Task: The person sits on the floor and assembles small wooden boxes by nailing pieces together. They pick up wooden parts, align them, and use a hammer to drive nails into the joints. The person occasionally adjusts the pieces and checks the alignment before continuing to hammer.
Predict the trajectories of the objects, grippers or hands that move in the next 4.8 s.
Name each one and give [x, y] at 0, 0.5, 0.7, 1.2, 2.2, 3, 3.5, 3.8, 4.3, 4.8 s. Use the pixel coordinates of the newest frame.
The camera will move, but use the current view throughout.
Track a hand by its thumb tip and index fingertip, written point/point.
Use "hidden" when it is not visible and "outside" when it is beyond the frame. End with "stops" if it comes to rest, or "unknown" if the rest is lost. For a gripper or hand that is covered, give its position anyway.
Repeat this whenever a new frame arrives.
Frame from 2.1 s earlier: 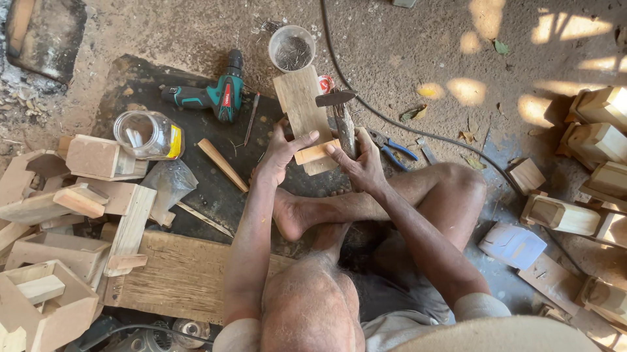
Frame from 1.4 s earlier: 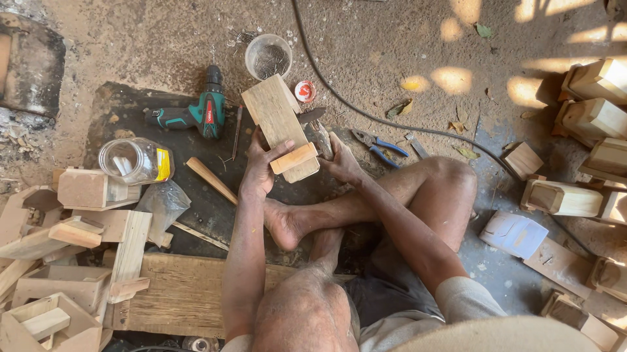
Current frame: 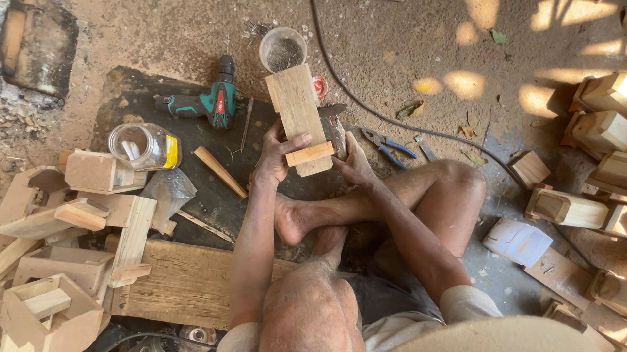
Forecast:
hammer: [336, 130] [377, 122] [370, 161] [348, 173] [379, 191] [385, 207] [345, 173] [357, 187] [351, 173] [384, 191]
right hand: [329, 156]/[337, 136] [376, 146]/[379, 129] [381, 185]/[382, 151] [383, 195]/[357, 172] [378, 206]/[371, 197] [382, 215]/[386, 215] [377, 204]/[362, 179] [373, 201]/[359, 181] [372, 194]/[364, 171] [383, 201]/[382, 192]

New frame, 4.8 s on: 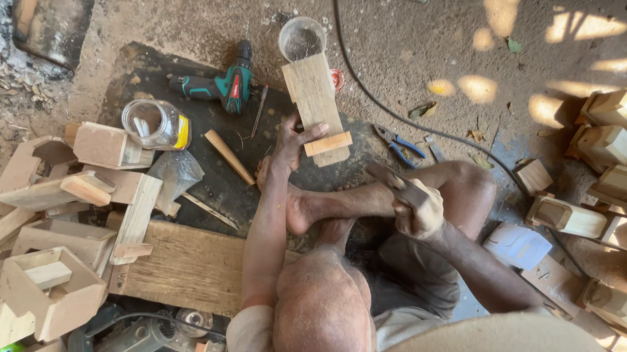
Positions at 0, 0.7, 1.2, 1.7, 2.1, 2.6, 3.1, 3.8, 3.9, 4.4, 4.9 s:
wooden box assembly with orange strip: [315, 110] [315, 109] [315, 108] [317, 107] [315, 108] [316, 106] [313, 116] [300, 129] [302, 132] [305, 132] [309, 134]
hammer: [398, 186] [375, 176] [372, 180] [349, 164] [360, 169] [359, 162] [365, 129] [347, 133] [349, 133] [352, 131] [354, 130]
left hand: [322, 129]/[320, 115] [322, 131]/[319, 114] [322, 131]/[319, 114] [322, 130]/[320, 114] [322, 128]/[319, 114] [323, 127]/[321, 112] [317, 135]/[315, 121] [303, 149]/[302, 138] [303, 152]/[303, 139] [308, 151]/[307, 139] [313, 147]/[313, 140]
right hand: [395, 196]/[397, 185] [382, 194]/[384, 171] [379, 195]/[376, 172] [378, 194]/[359, 166] [376, 192]/[369, 163] [378, 192]/[368, 161] [346, 159]/[355, 131] [332, 161]/[339, 145] [334, 158]/[340, 143] [335, 158]/[342, 139] [333, 157]/[343, 139]

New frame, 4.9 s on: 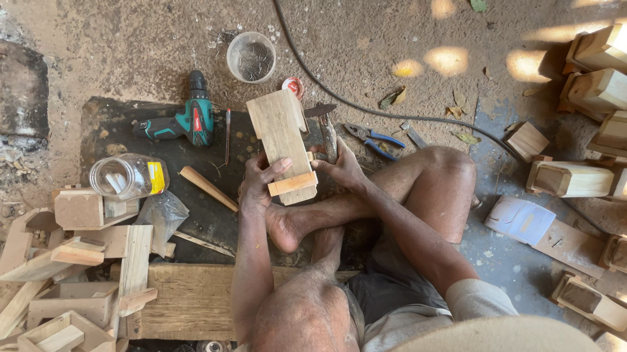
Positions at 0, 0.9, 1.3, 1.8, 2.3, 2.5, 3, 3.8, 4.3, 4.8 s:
wooden box assembly with orange strip: [282, 147] [290, 147] [290, 149] [285, 151] [280, 149] [276, 148] [273, 147] [286, 148] [291, 151] [293, 153]
hammer: [327, 132] [328, 128] [329, 129] [326, 131] [353, 119] [367, 114] [374, 117] stops
translucent white plastic container: [520, 220] [520, 220] [520, 220] [520, 220] [520, 220] [520, 220] [517, 221] [425, 86] [396, 59] [394, 50]
left hand: [285, 162]/[288, 152] [291, 165]/[292, 145] [290, 168]/[291, 150] [289, 172]/[294, 158] [285, 168]/[286, 155] [282, 167]/[281, 154] [277, 167]/[274, 150] [290, 166]/[293, 150] [295, 170]/[299, 157] [296, 171]/[299, 154]
right hand: [313, 163]/[320, 141] [309, 161]/[319, 143] [307, 163]/[314, 138] [304, 165]/[312, 138] [342, 140]/[354, 136] [358, 134]/[370, 120] [499, 214]/[565, 208] [420, 105]/[435, 68] [401, 71]/[395, 36] [389, 69]/[370, 53]

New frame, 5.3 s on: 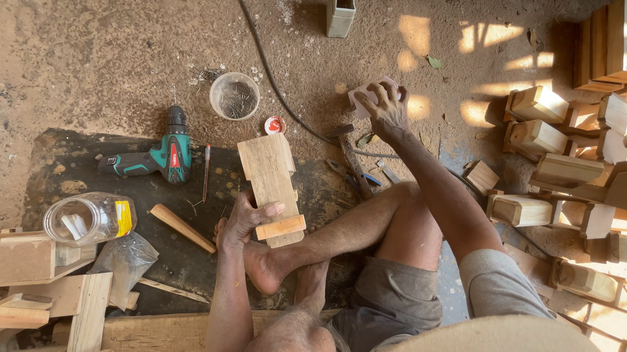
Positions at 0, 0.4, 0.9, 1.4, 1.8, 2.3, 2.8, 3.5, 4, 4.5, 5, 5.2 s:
translucent white plastic container: [371, 98] [375, 103] [411, 92] [410, 97] stops
single nail: hidden hidden hidden hidden hidden hidden hidden [287, 196] [290, 192] [279, 189] [267, 186] [271, 188]
left hand: [276, 209]/[277, 191] [276, 209]/[277, 193] [274, 209]/[277, 193] [273, 210]/[274, 194] [273, 210]/[274, 194] [273, 210]/[274, 194] [273, 208]/[275, 191] [277, 204]/[267, 177] [291, 197]/[284, 189] [282, 198]/[282, 180] [268, 192]/[252, 172] [265, 198]/[268, 183]
right hand: [366, 113]/[352, 94] [370, 114]/[363, 91] [398, 100]/[430, 81] [382, 105]/[386, 103] [365, 113]/[367, 109] [351, 114]/[357, 109] [357, 105]/[362, 107] [293, 191]/[291, 189] [302, 189]/[292, 183] [291, 196]/[289, 186] [293, 195]/[292, 170] [292, 198]/[289, 183]

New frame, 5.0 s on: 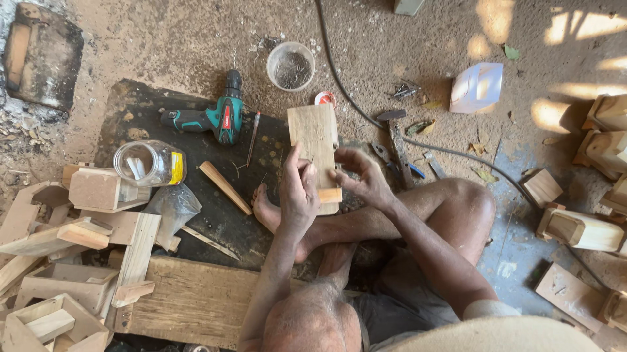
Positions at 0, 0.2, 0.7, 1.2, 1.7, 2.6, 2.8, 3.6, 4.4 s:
single nail: [312, 160] [315, 163] [314, 176] [314, 181] hidden hidden hidden hidden hidden
left hand: [311, 167]/[299, 145] [308, 172]/[313, 157] [311, 177]/[312, 171] [312, 178]/[313, 174] [308, 181]/[311, 176] [306, 181]/[309, 177] [308, 181]/[309, 180] [312, 182]/[310, 179] [316, 184]/[313, 182]
right hand: [334, 175]/[337, 149] [334, 177]/[332, 162] [334, 177]/[333, 162] [335, 179]/[333, 164] [336, 203]/[335, 163] [334, 207]/[335, 166] [334, 207]/[335, 166] [334, 208]/[335, 166] [385, 161]/[410, 137]

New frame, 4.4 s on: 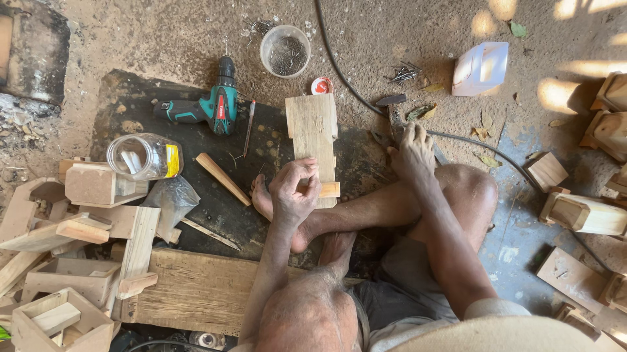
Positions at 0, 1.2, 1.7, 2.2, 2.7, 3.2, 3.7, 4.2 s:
hammer: [397, 122] [360, 163] [351, 159] [344, 168] [356, 160] [347, 165] [353, 134] [350, 129]
left hand: [315, 173]/[311, 172] [321, 171]/[309, 154] [322, 167]/[308, 153] [323, 168]/[309, 154] [322, 167]/[307, 153] [323, 168]/[307, 153] [321, 167]/[304, 153] [326, 174]/[303, 147]
right hand: [386, 147]/[411, 121] [382, 182]/[394, 149] [379, 187]/[367, 153] [383, 189]/[366, 161] [381, 187]/[375, 154] [380, 187]/[368, 159] [343, 171]/[354, 154] [334, 167]/[352, 156]

